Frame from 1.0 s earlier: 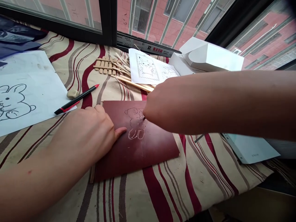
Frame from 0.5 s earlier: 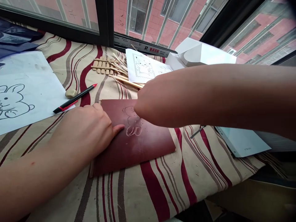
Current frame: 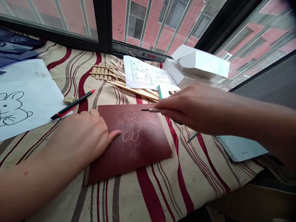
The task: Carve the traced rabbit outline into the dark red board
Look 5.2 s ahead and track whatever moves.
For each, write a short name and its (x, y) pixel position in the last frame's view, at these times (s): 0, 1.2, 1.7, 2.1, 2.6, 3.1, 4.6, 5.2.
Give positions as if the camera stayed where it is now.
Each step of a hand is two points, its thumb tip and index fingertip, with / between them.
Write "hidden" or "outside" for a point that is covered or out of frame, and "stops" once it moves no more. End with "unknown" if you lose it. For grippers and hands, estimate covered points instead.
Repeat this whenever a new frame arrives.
wooden-handled carving knife: (155, 110) hidden (142, 116) (145, 115) (154, 108) (154, 106) (160, 112) (160, 112)
black-handled needle file: hidden hidden (175, 119) (175, 119) hidden hidden (160, 133) (155, 137)

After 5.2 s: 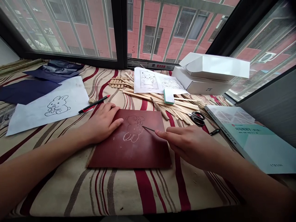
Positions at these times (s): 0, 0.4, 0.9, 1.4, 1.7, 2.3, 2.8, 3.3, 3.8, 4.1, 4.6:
black-handled needle file: (154, 131) (155, 130) (155, 130) (155, 130) (155, 130) (153, 102) (164, 98) (161, 102) (142, 80) (138, 100) (134, 97)
left hand: (123, 118)/(120, 110) (121, 118)/(120, 110) (120, 118)/(120, 110) (120, 118)/(120, 109) (120, 118)/(120, 110) (111, 112)/(111, 115) (115, 117)/(114, 117) (117, 117)/(116, 115) (119, 117)/(119, 115) (117, 119)/(119, 113) (119, 121)/(120, 113)
right hand: (170, 135)/(156, 135) (167, 135)/(155, 134) (169, 137)/(155, 135) (170, 136)/(158, 134) (168, 134)/(156, 135) (145, 102)/(151, 109) (156, 112)/(155, 104) (158, 117)/(152, 98) (135, 80)/(135, 86) (129, 79)/(129, 89) (124, 82)/(123, 82)

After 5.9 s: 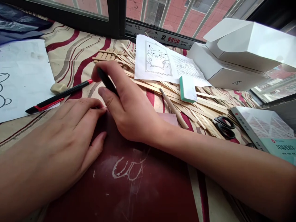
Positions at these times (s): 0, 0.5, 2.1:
black-handled needle file: (108, 83) (125, 70) (125, 66)
left hand: (103, 134)/(108, 113) (106, 135)/(107, 113) (107, 136)/(105, 118)
right hand: (103, 84)/(91, 75) (112, 70)/(106, 69) (108, 63)/(106, 62)

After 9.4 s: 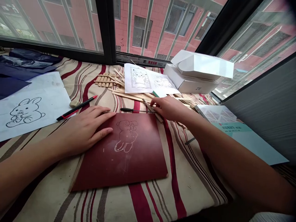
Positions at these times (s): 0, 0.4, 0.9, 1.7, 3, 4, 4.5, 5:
wooden-handled carving knife: (154, 112) (153, 97) (152, 110) (152, 127) (138, 129) (137, 128) (135, 129) (145, 129)
left hand: (113, 129)/(116, 115) (113, 129)/(116, 116) (114, 127)/(114, 115) (112, 126)/(113, 116) (107, 121)/(108, 112) stops
right hand: (155, 107)/(151, 107) (153, 101)/(155, 100) (142, 111)/(142, 110) (153, 128)/(145, 129) (151, 128)/(153, 134) (148, 117)/(148, 124) (148, 118)/(154, 122) (153, 128)/(142, 128)

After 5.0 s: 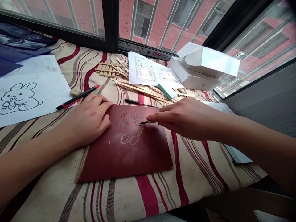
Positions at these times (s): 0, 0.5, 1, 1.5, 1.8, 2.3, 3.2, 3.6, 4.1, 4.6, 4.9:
wooden-handled carving knife: (151, 122) (144, 123) (147, 124) (155, 126) (152, 125) (147, 123) (141, 124) (140, 124) (150, 112) (151, 124) (151, 109)
right hand: (159, 122)/(146, 121) (164, 121)/(156, 126) (158, 127)/(148, 123) (155, 127)/(143, 125) (153, 126)/(143, 126) (154, 123)/(143, 126) (157, 135)/(155, 138) (150, 135)/(161, 143) (156, 115)/(150, 112) (165, 123)/(153, 123) (162, 113)/(152, 111)

